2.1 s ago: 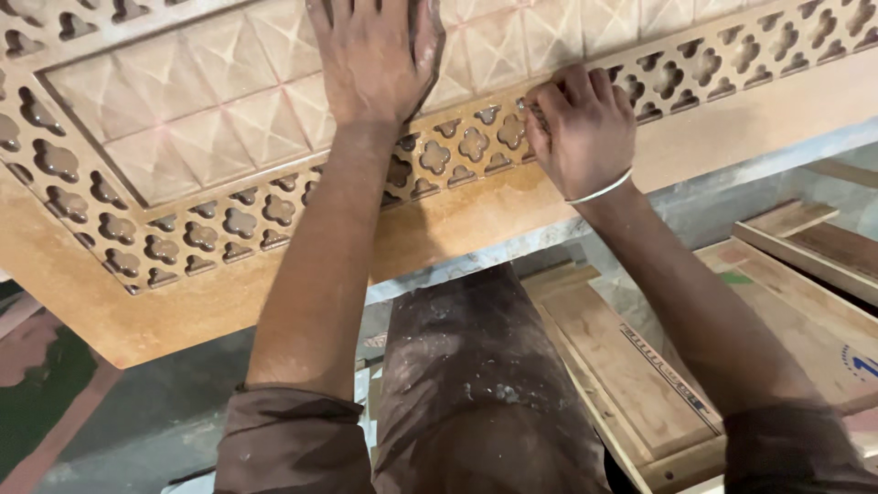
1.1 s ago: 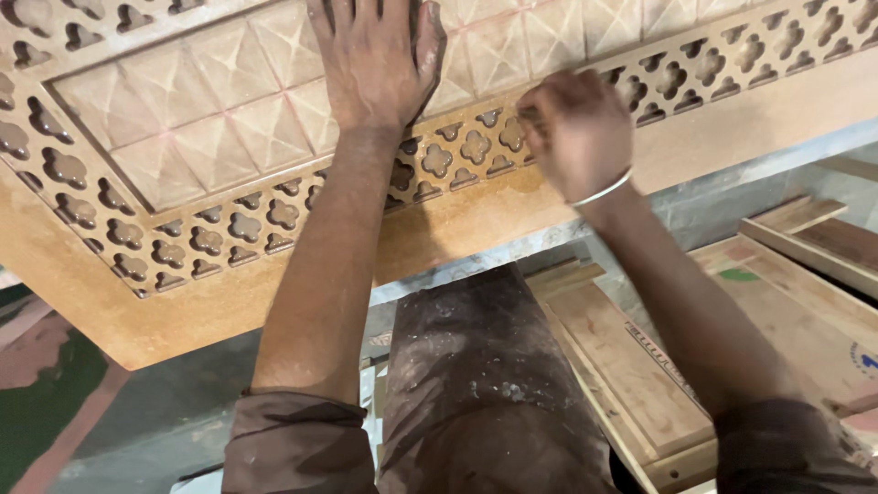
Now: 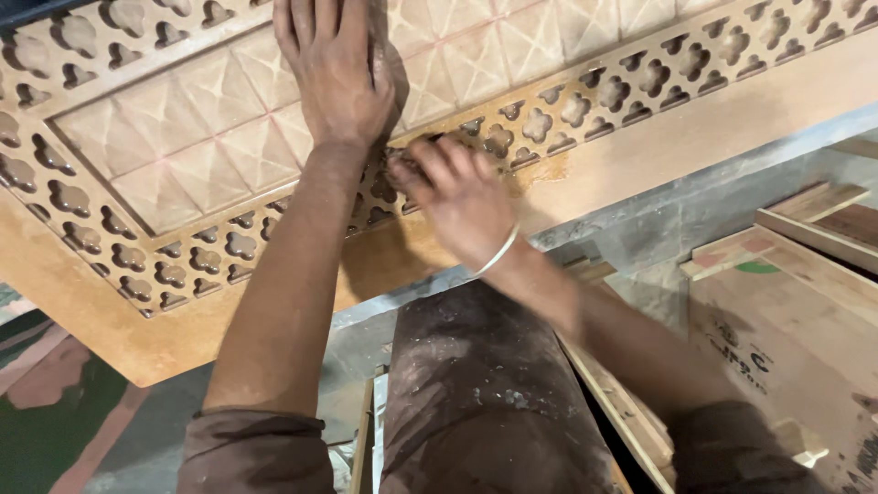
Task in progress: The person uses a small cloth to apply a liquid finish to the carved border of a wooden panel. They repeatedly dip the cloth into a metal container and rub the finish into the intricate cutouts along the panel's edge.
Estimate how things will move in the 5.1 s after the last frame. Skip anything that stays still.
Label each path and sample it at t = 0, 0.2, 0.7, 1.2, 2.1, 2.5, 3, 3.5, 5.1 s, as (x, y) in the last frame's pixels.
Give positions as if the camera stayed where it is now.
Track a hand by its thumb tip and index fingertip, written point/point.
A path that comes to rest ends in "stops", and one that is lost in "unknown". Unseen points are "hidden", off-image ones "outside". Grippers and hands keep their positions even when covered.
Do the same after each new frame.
small brown striped cloth: (409, 165) (574, 77) (349, 221) (400, 212) (340, 252) (179, 323) (213, 317) (131, 380) (388, 254)
left hand: (379, 42)/outside (379, 36)/outside (359, 52)/(368, 25) (366, 39)/(360, 26) unknown
right hand: (444, 181)/(412, 153) (589, 102)/(559, 68) (370, 245)/(359, 220) (415, 227)/(405, 216) (372, 276)/(334, 255) (218, 340)/(172, 327) (234, 319)/(201, 318) (194, 379)/(126, 387) (410, 265)/(366, 255)

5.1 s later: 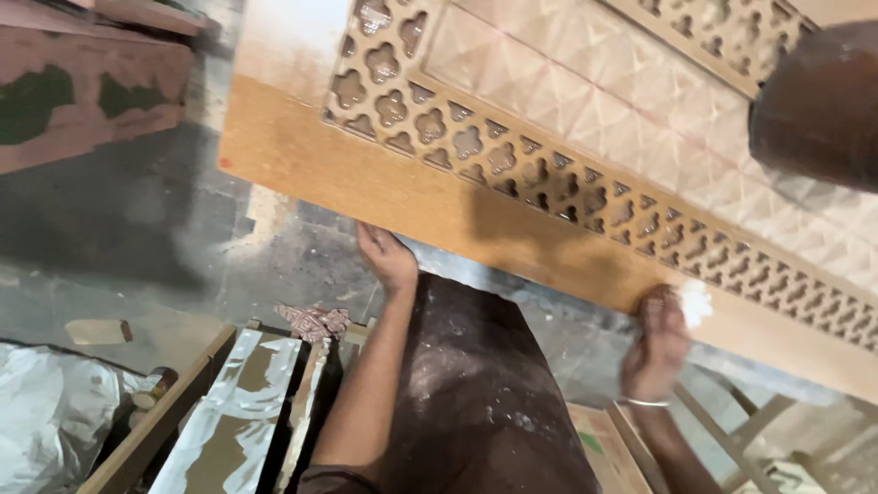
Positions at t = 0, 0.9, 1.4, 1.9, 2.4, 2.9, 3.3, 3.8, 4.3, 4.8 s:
small brown striped cloth: (656, 305) (399, 224) (183, 156) (234, 209) (283, 259) outside outside outside outside (795, 368)
left hand: (375, 220)/(362, 205) (360, 221)/(352, 206) (361, 229)/(352, 210) (366, 223)/(348, 207) (368, 217)/(364, 211) (392, 267)/(366, 254) (603, 333)/(602, 309) (676, 308)/(680, 297) (748, 275)/(753, 256) (826, 240)/(856, 194)

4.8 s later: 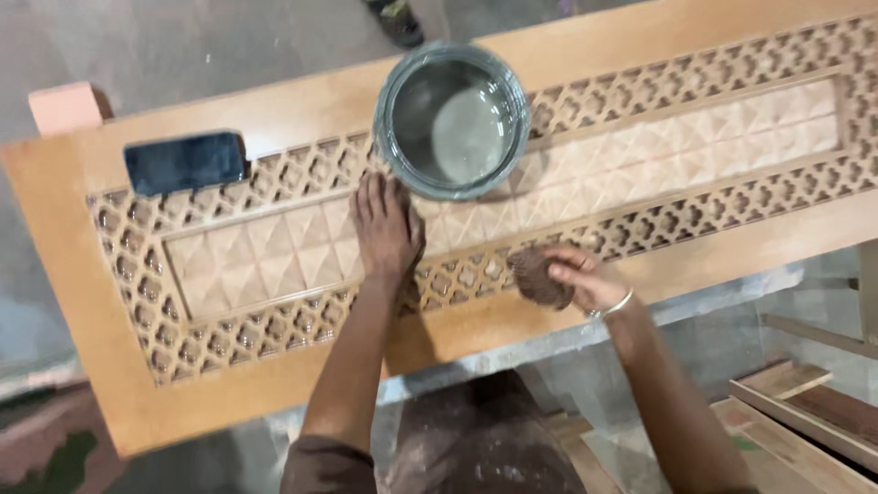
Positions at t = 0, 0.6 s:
small brown striped cloth: (540, 276) (524, 237)
left hand: (412, 209)/(389, 176) (421, 171)/(389, 138)
right hand: (556, 271)/(545, 254) (525, 250)/(515, 229)

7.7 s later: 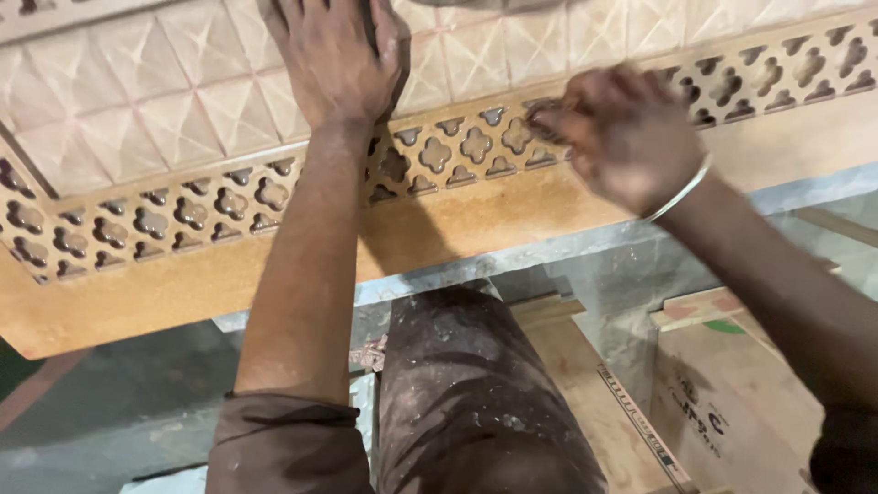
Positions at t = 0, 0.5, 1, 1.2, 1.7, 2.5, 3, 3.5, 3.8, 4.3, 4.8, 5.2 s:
small brown striped cloth: (549, 121) (540, 124) (535, 138) (604, 94) (634, 40) outside (546, 107) (579, 105) (550, 109) (546, 104) (591, 97) (575, 100)
left hand: outside outside outside outside (377, 9)/outside (374, 9)/outside outside outside outside outside outside outside
right hand: (578, 151)/(544, 119) (562, 149)/(533, 127) (562, 158)/(525, 140) (614, 124)/(583, 68) outside outside (570, 145)/(557, 103) (598, 133)/(569, 93) (560, 151)/(537, 102) (568, 143)/(537, 93) (603, 126)/(587, 87) (593, 132)/(580, 92)

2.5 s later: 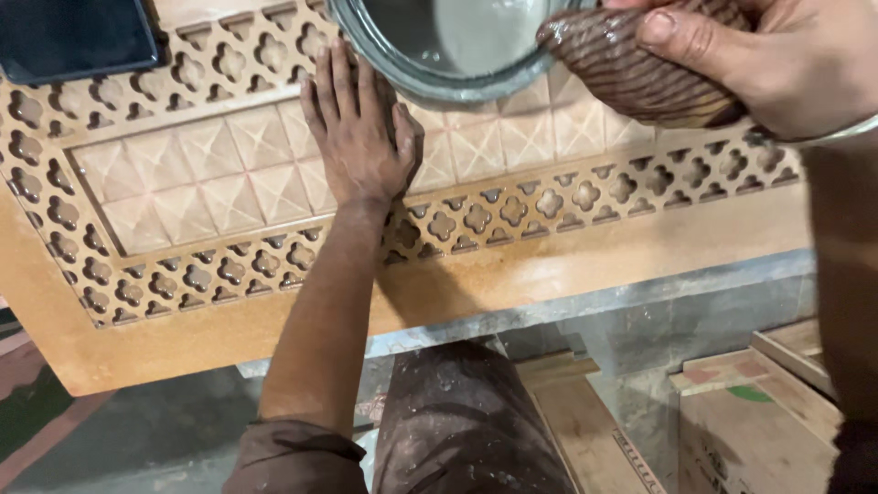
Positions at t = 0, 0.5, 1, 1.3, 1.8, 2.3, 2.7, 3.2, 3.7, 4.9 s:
small brown striped cloth: (645, 66) (542, 187) (570, 186) (545, 188) (541, 185) (580, 180) (569, 180) (582, 177) (556, 199) (563, 221)
left hand: (398, 110)/(358, 49) (394, 101)/(354, 55) (391, 102)/(367, 76) (391, 101)/(374, 75) (386, 100)/(366, 76) (389, 99)/(368, 74) (392, 102)/(357, 61) (395, 99)/(354, 53) (394, 100)/(352, 38) (420, 113)/(386, 66)
right hand: (644, 33)/(609, 24) (563, 219)/(551, 184) (588, 210)/(562, 175) (555, 223)/(533, 182) (561, 217)/(533, 176) (592, 204)/(576, 172) (585, 207)/(573, 174) (595, 203)/(570, 169) (563, 230)/(546, 190) (551, 238)/(548, 209)

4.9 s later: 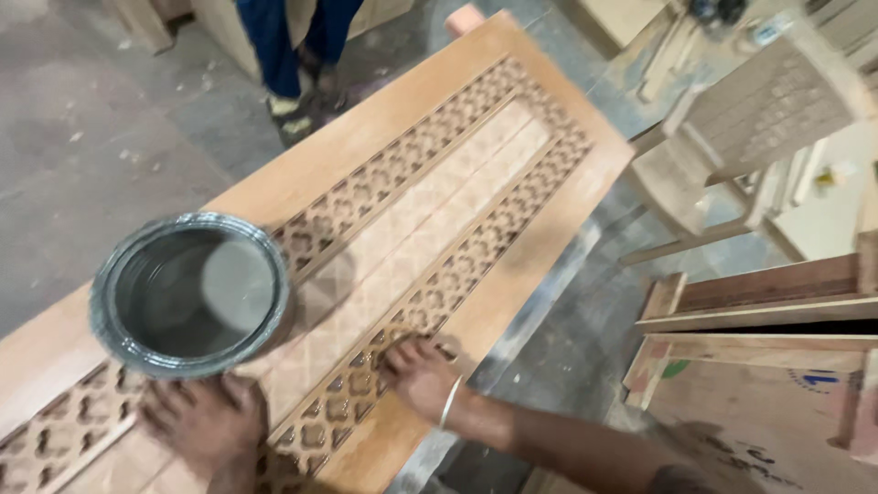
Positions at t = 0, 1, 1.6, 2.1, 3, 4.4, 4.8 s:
small brown striped cloth: (398, 354) (407, 321) (397, 354) (396, 354) (397, 328) (420, 325) (422, 326)
left hand: (237, 372)/(189, 363) (234, 352)/(178, 344) stops
right hand: (399, 373)/(383, 355) (435, 331)/(397, 311) (417, 367)/(389, 353) (416, 369)/(390, 358) (418, 335)/(397, 324) (423, 345)/(409, 336) (436, 343)/(413, 331)

